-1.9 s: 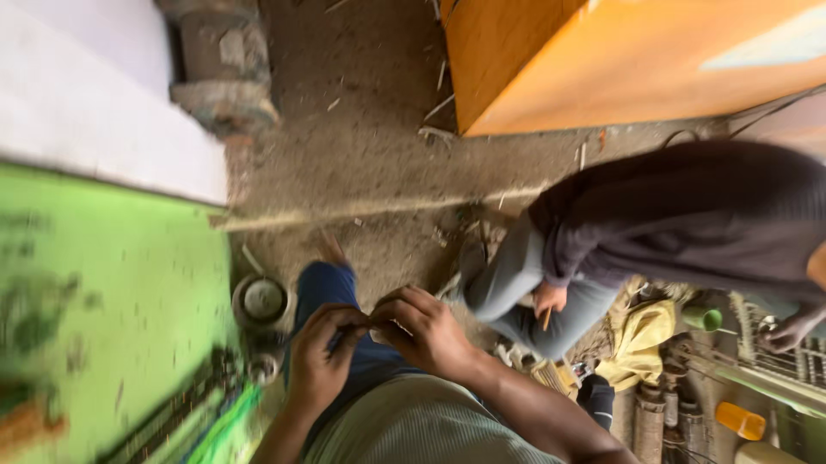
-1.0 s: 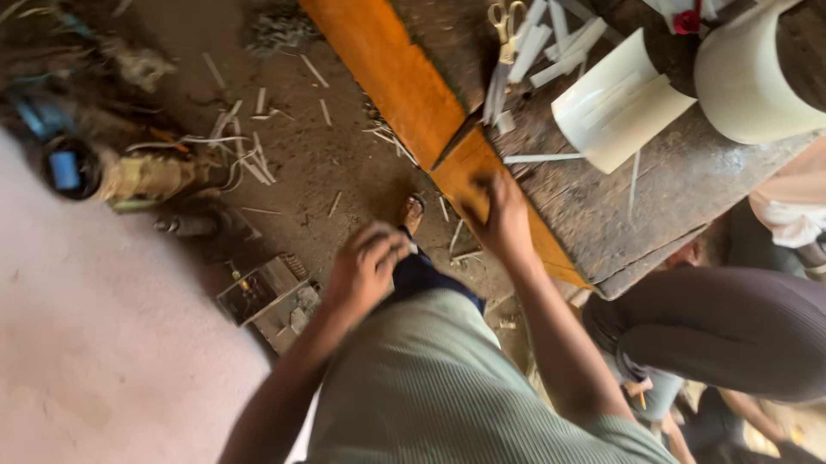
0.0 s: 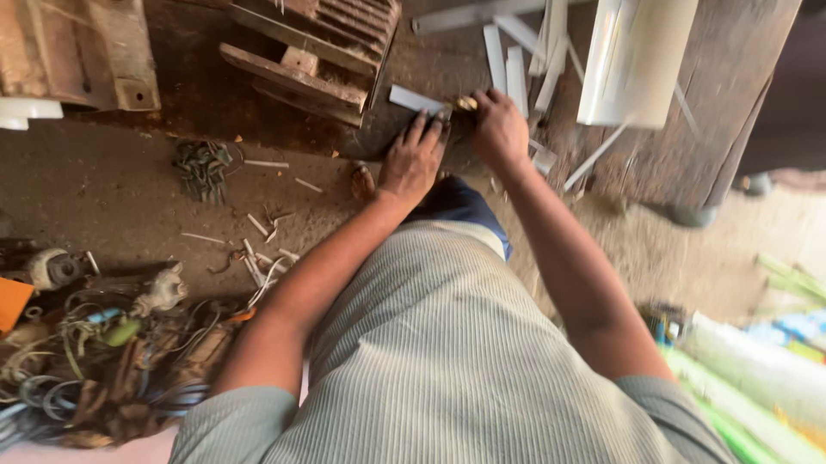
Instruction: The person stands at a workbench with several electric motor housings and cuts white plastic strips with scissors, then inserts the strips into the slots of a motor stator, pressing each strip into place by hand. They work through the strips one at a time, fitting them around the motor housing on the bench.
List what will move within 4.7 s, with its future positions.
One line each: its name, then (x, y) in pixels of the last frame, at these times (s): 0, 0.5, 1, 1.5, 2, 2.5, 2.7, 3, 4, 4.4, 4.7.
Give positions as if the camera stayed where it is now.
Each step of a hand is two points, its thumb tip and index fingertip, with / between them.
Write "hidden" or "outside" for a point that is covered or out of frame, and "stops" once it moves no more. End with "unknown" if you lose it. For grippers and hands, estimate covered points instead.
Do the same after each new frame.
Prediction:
gold-handled scissors: (480, 111) (485, 145) (484, 101) (493, 88) (493, 146) (506, 129) (482, 110) (463, 115) (503, 106) stops
white plastic strip: (417, 101) (421, 112) (430, 102) (444, 129) (463, 165) (430, 107) (418, 86) (423, 93) (408, 123) (374, 72) (375, 73)
left hand: (440, 146)/(444, 127) (440, 147)/(447, 132) (448, 123)/(459, 103) (454, 103)/(470, 94) (458, 141)/(452, 124) (460, 90)/(455, 96) (458, 107)/(457, 106) (431, 138)/(448, 113) (402, 125)/(406, 120) (355, 158)/(353, 147) (355, 175)/(352, 166)
right hand: (457, 110)/(462, 97) (465, 127)/(467, 111) (471, 103)/(476, 91) (479, 89)/(488, 102) (459, 143)/(480, 121) (475, 126)/(508, 106) (471, 113)/(489, 95) (458, 124)/(469, 102) (426, 144)/(419, 113) (375, 81)/(378, 58) (366, 77)/(369, 59)

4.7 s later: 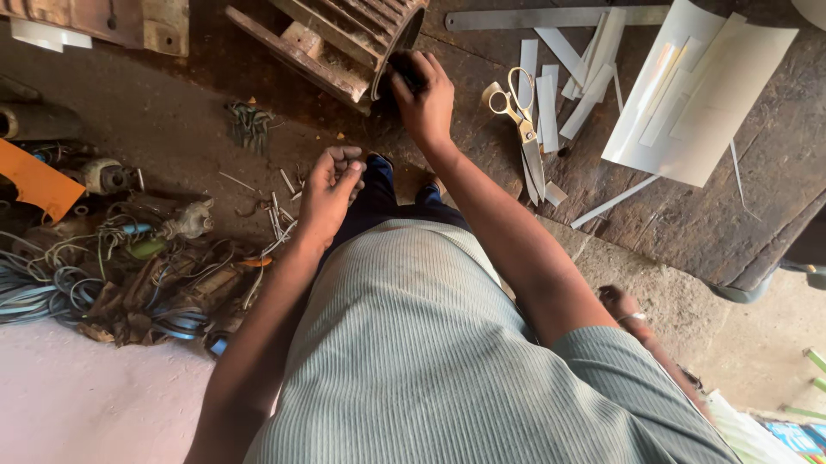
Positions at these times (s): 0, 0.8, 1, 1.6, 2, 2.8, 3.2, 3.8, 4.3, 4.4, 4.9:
small rusty finned motor housing: (336, 39) (336, 39) (336, 39) (328, 21) (329, 27) (326, 8) stops
white plastic strip: (528, 71) (528, 71) (528, 71) (528, 71) (528, 71) (528, 71) (528, 71) (511, 49) (435, 182) (430, 180) (407, 176)
left hand: (358, 165)/(360, 155) (335, 142)/(337, 131) (312, 126)/(313, 115) outside outside (218, 7)/outside (274, 132)/(289, 120) (398, 144)/(403, 133) (440, 162)/(443, 144) (433, 163)/(435, 144) (414, 161)/(420, 146)
right hand: (391, 70)/(398, 52) (393, 74)/(401, 55) (406, 78)/(407, 64) (384, 72)/(390, 58) (392, 89)/(391, 60) (548, 55)/(585, 27) (541, 54)/(556, 30) (535, 50)/(540, 13) (454, 181)/(463, 162) (446, 196)/(457, 171) (417, 192)/(431, 172)

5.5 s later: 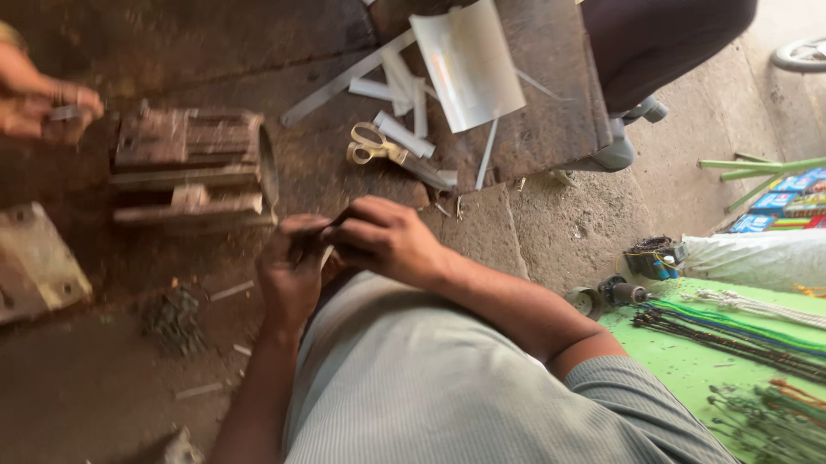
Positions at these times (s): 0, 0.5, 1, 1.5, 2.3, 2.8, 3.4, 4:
gold-handled scissors: (395, 153) (395, 153) (395, 153) (395, 153) (395, 153) (395, 153) (370, 168) (370, 148)
white plastic strip: (327, 247) (337, 250) (343, 220) (345, 225) (357, 245) (359, 176) (324, 175) (324, 178)
left hand: (329, 235)/(323, 226) (330, 227)/(327, 220) (346, 228)/(324, 211) (343, 227)/(339, 216) (353, 225)/(347, 220) (361, 165)/(357, 163) (359, 198)/(354, 175) (356, 190)/(362, 178)
right hand: (344, 253)/(338, 231) (350, 233)/(347, 218) (358, 217)/(355, 203) (355, 231)/(350, 222) (370, 222)/(372, 213) (366, 179)/(367, 164) (367, 172)/(366, 156) (361, 157)/(362, 144)

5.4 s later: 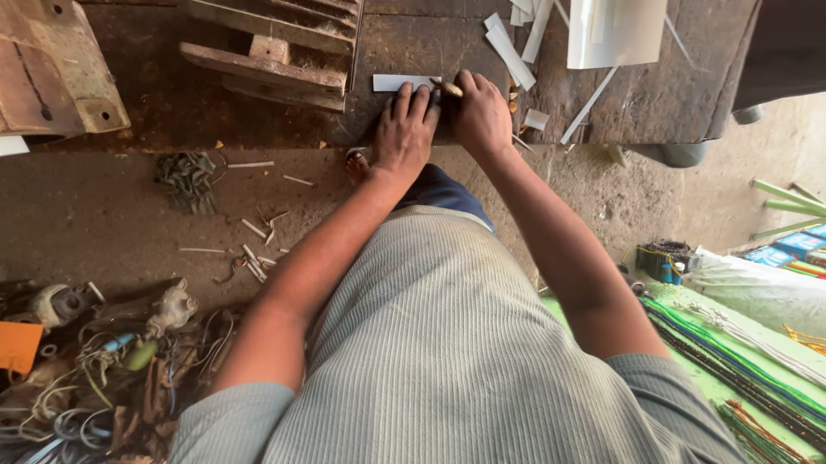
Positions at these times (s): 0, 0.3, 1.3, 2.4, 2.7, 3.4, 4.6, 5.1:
gold-handled scissors: (454, 92) (457, 67) (489, 70) stops
small rusty finned motor housing: (274, 41) (274, 41) (274, 41) (274, 41) (274, 41) (281, 27) (279, 11) (279, 11)
white plastic strip: (405, 84) (401, 83) (384, 68) hidden hidden hidden hidden hidden
white plastic strip: outside outside outside outside outside outside (384, 99) (435, 103)
left hand: (426, 114)/(436, 93) (439, 107)/(443, 94) (365, 118)/(350, 105) (265, 132)/(258, 121) (155, 50)/(120, 31) outside (414, 135)/(397, 103) (434, 110)/(433, 93)
right hand: (458, 98)/(460, 78) (454, 71)/(457, 52) (370, 80)/(370, 55) (346, 69)/(348, 50) (343, 68)/(349, 37) (354, 95)/(339, 69) (421, 120)/(417, 107) (455, 121)/(453, 102)

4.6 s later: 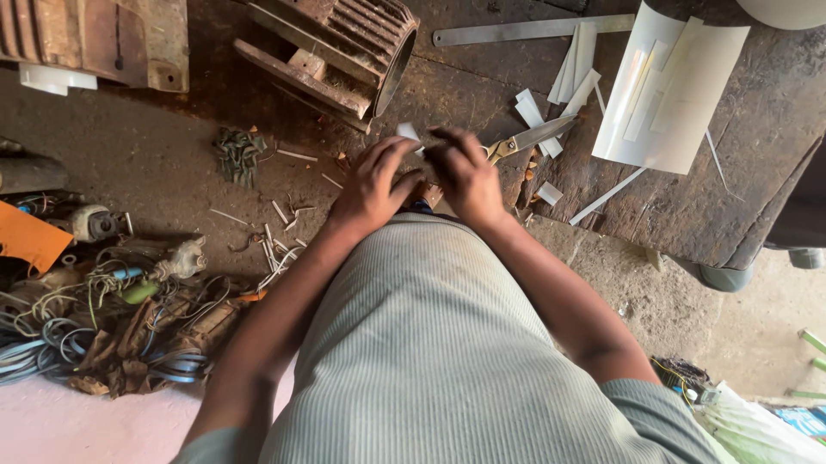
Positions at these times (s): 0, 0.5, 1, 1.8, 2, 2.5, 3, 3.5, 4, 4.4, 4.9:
gold-handled scissors: (507, 147) (507, 147) (507, 147) (507, 147) (507, 147) (507, 147) (507, 147) (501, 151) (479, 131) (494, 119) (500, 143)
white plastic strip: (410, 137) (449, 153) (440, 148) (453, 141) (464, 152) (455, 156) (427, 194) (426, 103) (446, 113) (450, 110) (453, 104)
left hand: (421, 176)/(413, 143) (437, 160)/(438, 144) (430, 147)/(430, 126) (406, 150)/(392, 129) (418, 173)/(418, 145) (410, 161)/(409, 144) (412, 184)/(408, 167) (462, 110)/(462, 112) (439, 149)/(461, 131) (446, 142)/(460, 129) (456, 136)/(468, 134)
right hand: (433, 164)/(432, 152) (450, 175)/(449, 157) (448, 141)/(450, 130) (446, 161)/(451, 138) (448, 155)/(455, 149) (416, 172)/(419, 156) (433, 186)/(436, 178) (491, 165)/(489, 133) (475, 142)/(486, 131) (470, 131)/(481, 117) (478, 117)/(471, 136)

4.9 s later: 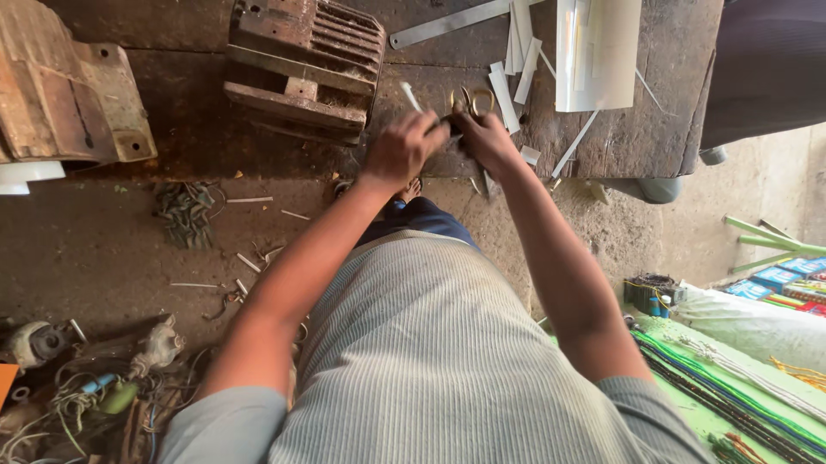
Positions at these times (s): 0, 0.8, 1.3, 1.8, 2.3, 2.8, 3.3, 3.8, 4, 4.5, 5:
gold-handled scissors: (475, 122) (471, 109) (468, 125) (461, 102) (494, 104) stops
white plastic strip: (413, 101) (403, 92) (407, 104) (409, 101) (447, 118) (383, 85) hidden hidden hidden hidden hidden
left hand: (437, 126)/(447, 121) (445, 105)/(441, 109) (437, 135)/(439, 118) (435, 129)/(441, 114) (427, 112)/(430, 98) (377, 159)/(367, 152) (356, 181)/(347, 175) (319, 170)/(312, 163) (294, 169)/(285, 162) (187, 76)/(183, 68) (255, 87)/(260, 81)
right hand: (450, 105)/(445, 124) (462, 113)/(472, 95) (454, 116)/(458, 110) (450, 102)/(450, 85) (442, 127)/(452, 93) (378, 93)/(379, 74) (359, 81)/(364, 55) (376, 92)/(374, 76) (374, 93)/(375, 78) (369, 96)/(367, 78) (374, 119)/(368, 84)

